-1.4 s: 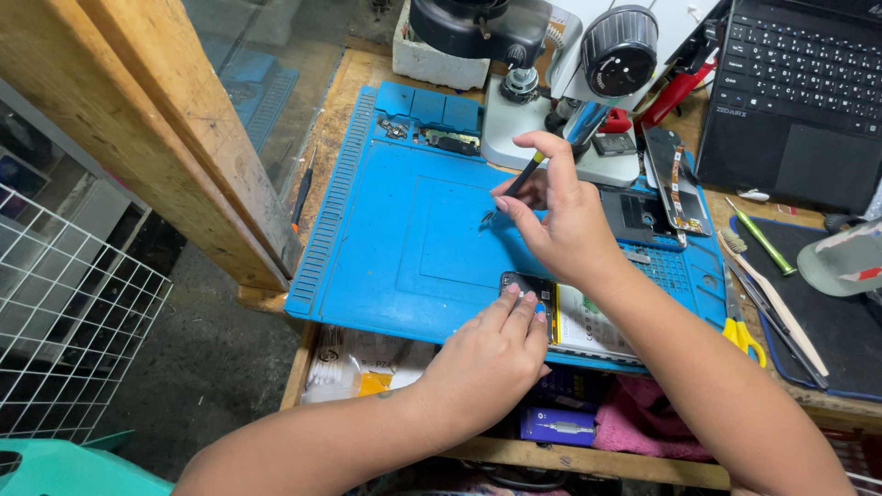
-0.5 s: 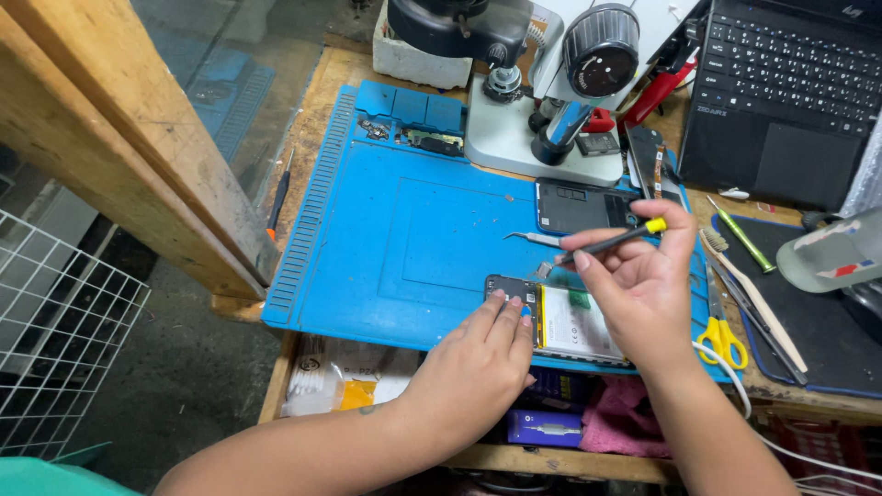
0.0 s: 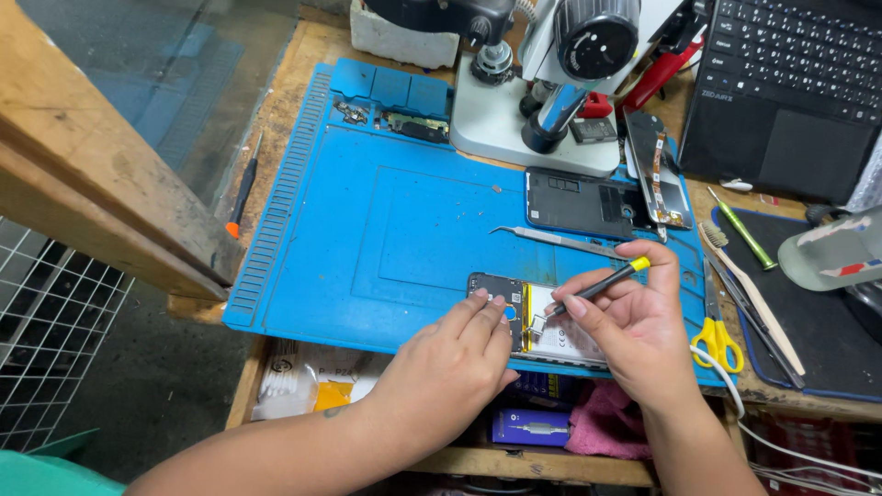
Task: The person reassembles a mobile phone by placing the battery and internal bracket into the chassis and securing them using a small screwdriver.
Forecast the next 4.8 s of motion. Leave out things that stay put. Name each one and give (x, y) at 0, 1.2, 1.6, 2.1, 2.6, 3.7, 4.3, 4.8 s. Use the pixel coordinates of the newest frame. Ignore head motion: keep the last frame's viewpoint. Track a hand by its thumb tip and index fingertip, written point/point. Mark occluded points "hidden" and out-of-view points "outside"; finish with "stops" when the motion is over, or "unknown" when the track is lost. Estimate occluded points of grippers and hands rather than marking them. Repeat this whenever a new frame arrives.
small black screwdriver with yellow cap: (595, 289) (588, 297) (580, 329) (566, 331) (568, 332) (565, 340) (567, 336) (562, 344)
right hand: (576, 305)/(618, 251) (576, 317)/(609, 258) (555, 347)/(595, 298) (550, 346)/(567, 299) (549, 346)/(578, 293) (542, 380)/(574, 312) (552, 380)/(573, 318) (547, 371)/(569, 317)

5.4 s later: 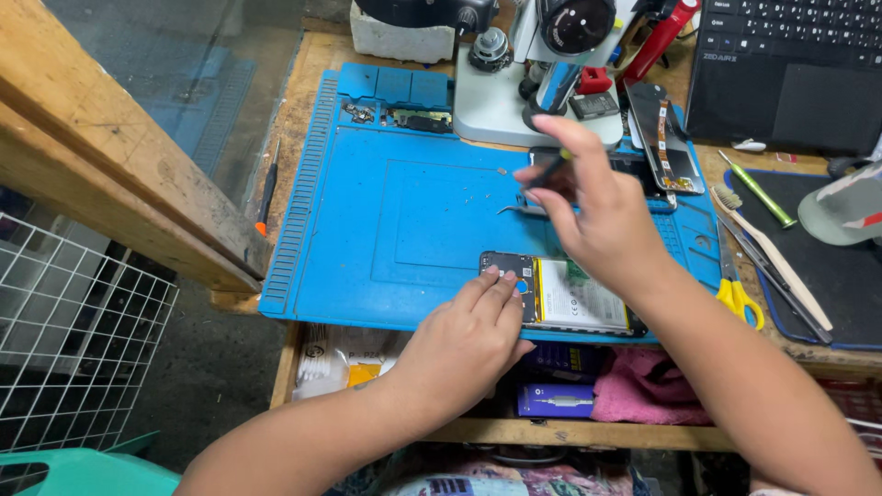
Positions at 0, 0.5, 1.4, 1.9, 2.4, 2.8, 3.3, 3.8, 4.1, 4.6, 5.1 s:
small black screwdriver with yellow cap: (544, 176) (521, 164) (593, 240) (595, 240) (612, 240) (611, 223) (605, 221) (603, 222) (601, 222) (565, 228) (564, 231)
left hand: (525, 348)/(512, 296) (525, 350)/(512, 302) (513, 299)/(516, 266) (511, 298)/(518, 276) (508, 295)/(511, 279) (504, 293)/(503, 284) stops
right hand: (536, 192)/(547, 124) (511, 175)/(520, 120) (576, 258)/(617, 181) (575, 261)/(612, 183) (592, 255)/(637, 183) (587, 232)/(630, 180) (582, 229)/(622, 180) (581, 228)/(621, 180) (574, 229)/(619, 178) (543, 244)/(560, 192) (535, 244)/(564, 191)

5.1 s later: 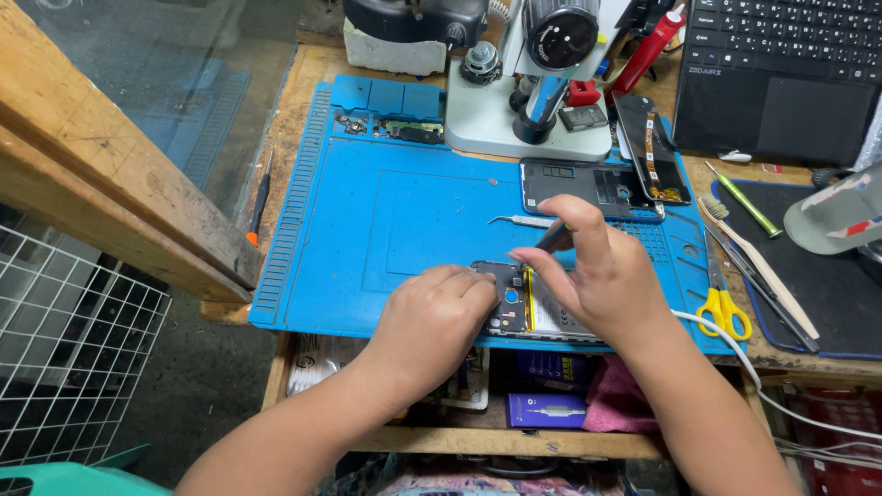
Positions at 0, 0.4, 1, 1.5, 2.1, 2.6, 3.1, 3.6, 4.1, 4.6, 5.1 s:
small black screwdriver with yellow cap: (549, 241) (549, 238) (544, 237) (551, 233) (545, 240) (541, 243) (586, 284) (575, 290) (584, 284) (546, 288) (529, 281)
left hand: (486, 306)/(488, 293) (488, 306)/(490, 295) (486, 307)/(492, 294) (488, 309)/(492, 294) (487, 308)/(490, 295) (489, 308)/(491, 295) (496, 306)/(490, 298) (499, 306)/(493, 295) (501, 323)/(485, 278) (488, 354)/(487, 254) (488, 354)/(485, 248)
right hand: (521, 254)/(546, 202) (517, 250)/(538, 197) (527, 259)/(542, 200) (528, 256)/(548, 195) (518, 255)/(538, 202) (522, 255)/(528, 205) (560, 297)/(612, 244) (547, 307)/(596, 261) (557, 298)/(611, 239) (528, 306)/(560, 247) (505, 304)/(528, 241)

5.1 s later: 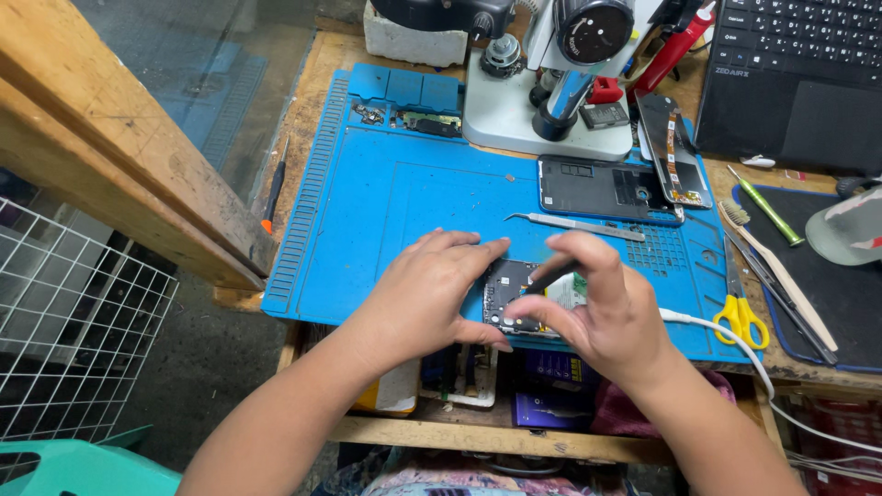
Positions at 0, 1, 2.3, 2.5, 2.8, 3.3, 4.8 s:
small black screwdriver with yellow cap: (549, 278) (538, 284) (509, 163) (514, 163) (577, 187) (582, 273) (579, 276)
left hand: (502, 350)/(503, 244) (502, 349)/(501, 242) (505, 347)/(500, 252) (503, 347)/(499, 252) (503, 347)/(499, 250) (500, 347)/(497, 252) (507, 337)/(516, 295)
right hand: (522, 301)/(550, 238) (515, 306)/(525, 251) (498, 176)/(508, 128) (500, 177)/(514, 128) (552, 206)/(595, 136) (570, 284)/(599, 221) (564, 294)/(600, 231)

